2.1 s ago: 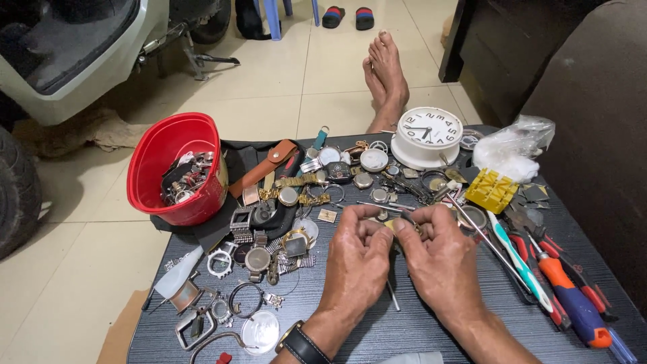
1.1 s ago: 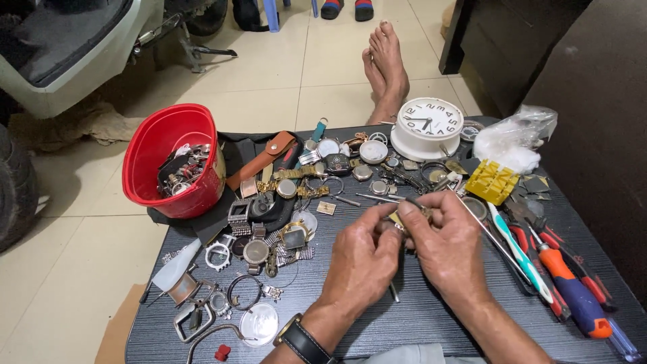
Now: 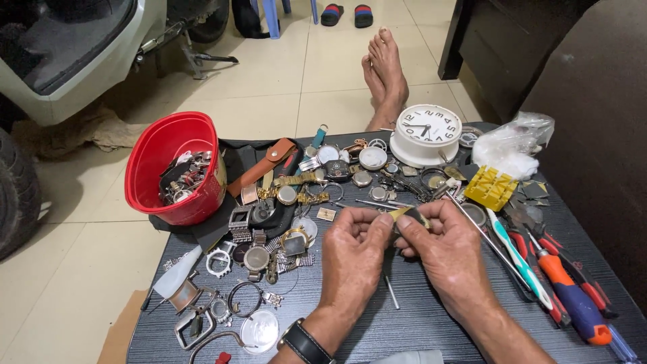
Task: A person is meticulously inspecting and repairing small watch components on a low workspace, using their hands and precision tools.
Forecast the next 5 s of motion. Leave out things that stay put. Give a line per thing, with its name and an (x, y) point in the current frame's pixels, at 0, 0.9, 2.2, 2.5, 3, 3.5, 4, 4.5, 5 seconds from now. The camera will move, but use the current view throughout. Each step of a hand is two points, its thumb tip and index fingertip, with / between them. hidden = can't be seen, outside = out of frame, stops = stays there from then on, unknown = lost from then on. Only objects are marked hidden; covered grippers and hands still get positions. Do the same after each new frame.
folded yellow-gray sandpaper: (406, 216) (398, 216) (398, 225) (394, 230) (394, 229) (394, 228) (391, 228) stops
small silver watch part: hidden (383, 216) (390, 230) (389, 230) (388, 230) (388, 232) (392, 228) hidden hidden
left hand: (390, 224)/(385, 223) (383, 233)/(380, 211) (382, 233)/(378, 210) (378, 234)/(379, 210) (377, 228)/(377, 209) (376, 228)/(377, 208) stops
right hand: (403, 226)/(408, 220) (395, 224)/(405, 222) (406, 218)/(409, 209) (403, 218)/(409, 203) (406, 218)/(415, 202) (404, 217)/(413, 201) (407, 214)/(418, 198) (398, 221)/(409, 205) (397, 225)/(405, 211)

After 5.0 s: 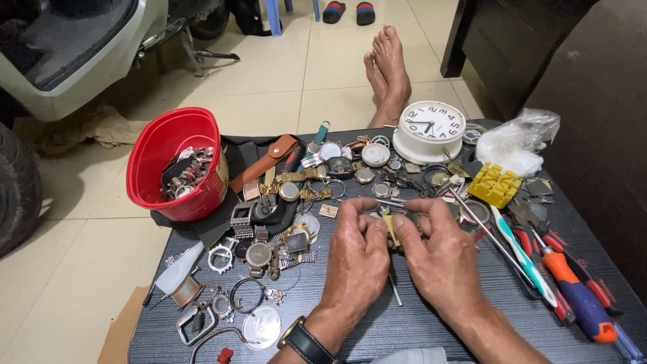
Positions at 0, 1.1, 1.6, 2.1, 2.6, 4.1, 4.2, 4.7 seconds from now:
folded yellow-gray sandpaper: (391, 227) (402, 224) (397, 222) (399, 228) (397, 226) (400, 222) (400, 223) (405, 230)
left hand: (379, 223)/(376, 204) (389, 232)/(388, 212) (385, 232)/(385, 211) (382, 226)/(379, 208) (380, 226)/(375, 206) (389, 226)/(391, 226) (391, 227)/(392, 229) (389, 227)/(389, 212)
right hand: (400, 223)/(408, 209) (410, 219)/(420, 202) (406, 220)/(416, 207) (403, 233)/(408, 212) (399, 232)/(401, 213) (401, 223)/(404, 215) (404, 218)/(404, 216) (405, 223)/(409, 211)

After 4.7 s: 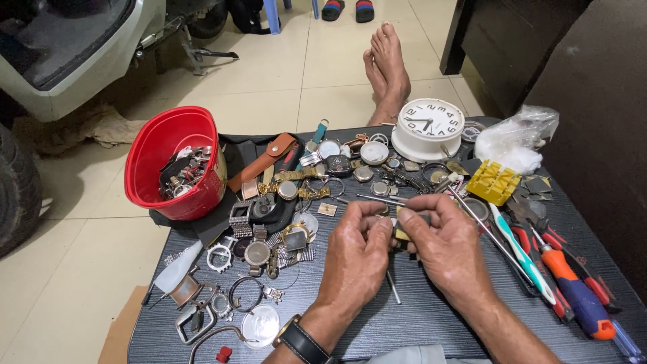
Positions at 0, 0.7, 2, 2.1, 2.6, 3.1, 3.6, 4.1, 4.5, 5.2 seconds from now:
folded yellow-gray sandpaper: (403, 227) (404, 224) (405, 224) (403, 223) (393, 224) (393, 224) (400, 217) stops
small silver watch part: (393, 222) (385, 230) (393, 218) (391, 219) hidden hidden hidden hidden (381, 216) (389, 228)
left hand: (387, 225)/(387, 210) (390, 233)/(389, 231) (390, 227)/(391, 223) (390, 226)/(390, 225) (383, 224)/(388, 220) (383, 224)/(388, 219) (387, 228)/(387, 227) (388, 227)/(391, 218) (379, 227)/(382, 209) (383, 230)/(384, 212)

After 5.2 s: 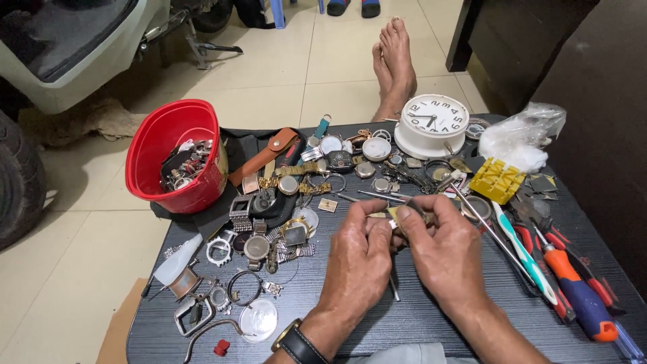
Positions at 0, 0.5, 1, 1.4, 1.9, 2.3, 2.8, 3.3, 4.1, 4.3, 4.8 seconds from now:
folded yellow-gray sandpaper: (400, 214) (398, 216) (394, 217) (417, 223) (472, 229) (488, 231) (487, 234) (484, 238) (478, 238) stops
left hand: (386, 226)/(387, 208) (387, 226)/(388, 208) (385, 225)/(386, 206) (373, 208)/(378, 201) (403, 197)/(405, 196) (450, 214)/(439, 213) (454, 209)/(446, 205) (447, 218)/(425, 215) (433, 198)/(422, 206) (430, 203)/(427, 210) (431, 219)/(441, 201)
right hand: (403, 216)/(409, 207) (401, 219)/(405, 211) (399, 220)/(404, 214) (425, 221)/(429, 213) (469, 232)/(475, 230) (473, 232)/(479, 228) (469, 233)/(476, 227) (464, 233)/(471, 230) (457, 235)/(465, 234) stops

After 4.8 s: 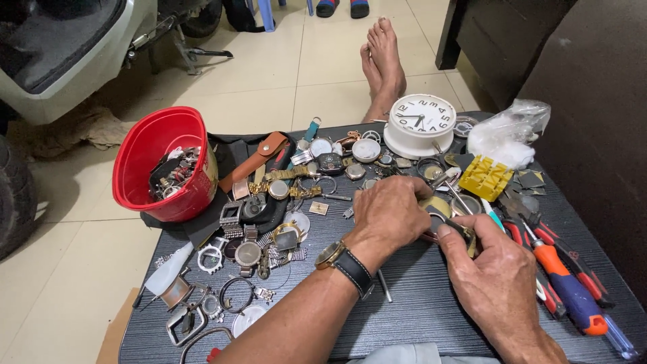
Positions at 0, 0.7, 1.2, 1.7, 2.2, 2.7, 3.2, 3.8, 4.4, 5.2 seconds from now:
folded yellow-gray sandpaper: (465, 238) (446, 242) (455, 245) (488, 232) (487, 216) hidden hidden hidden hidden hidden
round gold watch dial: (438, 206) (438, 211) (429, 186) (423, 203) hidden hidden hidden hidden hidden (372, 197)
pink tweezers: (429, 238) (412, 236) (426, 224) (451, 202) (412, 219) (412, 219) (412, 219) (412, 219) (412, 219) (411, 211)
thin silver ring: (435, 222) (435, 222) (435, 222) (435, 222) (435, 222) (431, 218) (414, 203) stops
left hand: (419, 220)/(428, 201) (425, 220)/(437, 203) (432, 195)/(422, 184) (408, 203)/(427, 191) (402, 191)/(403, 216) (401, 198)/(402, 216) (399, 198)/(400, 215) (400, 199)/(403, 215) (400, 198)/(401, 216) (377, 207)/(372, 184)
right hand: (446, 235)/(455, 234) (438, 251)/(446, 248) (449, 255)/(453, 251) (466, 229)/(486, 230) (467, 223)/(493, 197) (436, 229)/(443, 237) (439, 208)/(446, 205) (447, 243)/(455, 233) (447, 225)/(462, 227) (426, 228)/(424, 228)

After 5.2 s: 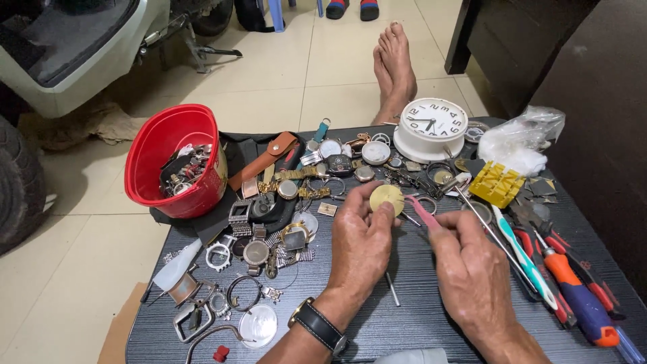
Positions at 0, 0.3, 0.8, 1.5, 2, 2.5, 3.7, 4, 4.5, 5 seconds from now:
round gold watch dial: (386, 199) (381, 202) (354, 201) (351, 202) (351, 202) (359, 207) (381, 219) (382, 216) (384, 221) (384, 224)
pink tweezers: (425, 214) (421, 224) (431, 195) (424, 194) (417, 193) (446, 210) stops
left hand: (389, 210)/(384, 186) (381, 209)/(378, 190) (354, 208)/(348, 190) (351, 207)/(345, 189) (353, 209)/(342, 185) (359, 214)/(353, 191) (382, 223)/(372, 207) (380, 218)/(377, 202) (377, 218)/(383, 205) (376, 218)/(384, 208)
right hand: (437, 232)/(435, 232) (424, 239)/(428, 230) (440, 206)/(444, 194) (403, 197)/(403, 196) (408, 213)/(419, 186) (395, 223)/(396, 215) (420, 219)/(433, 230) (399, 243)/(403, 227) (406, 235)/(410, 245) (406, 236)/(408, 245)

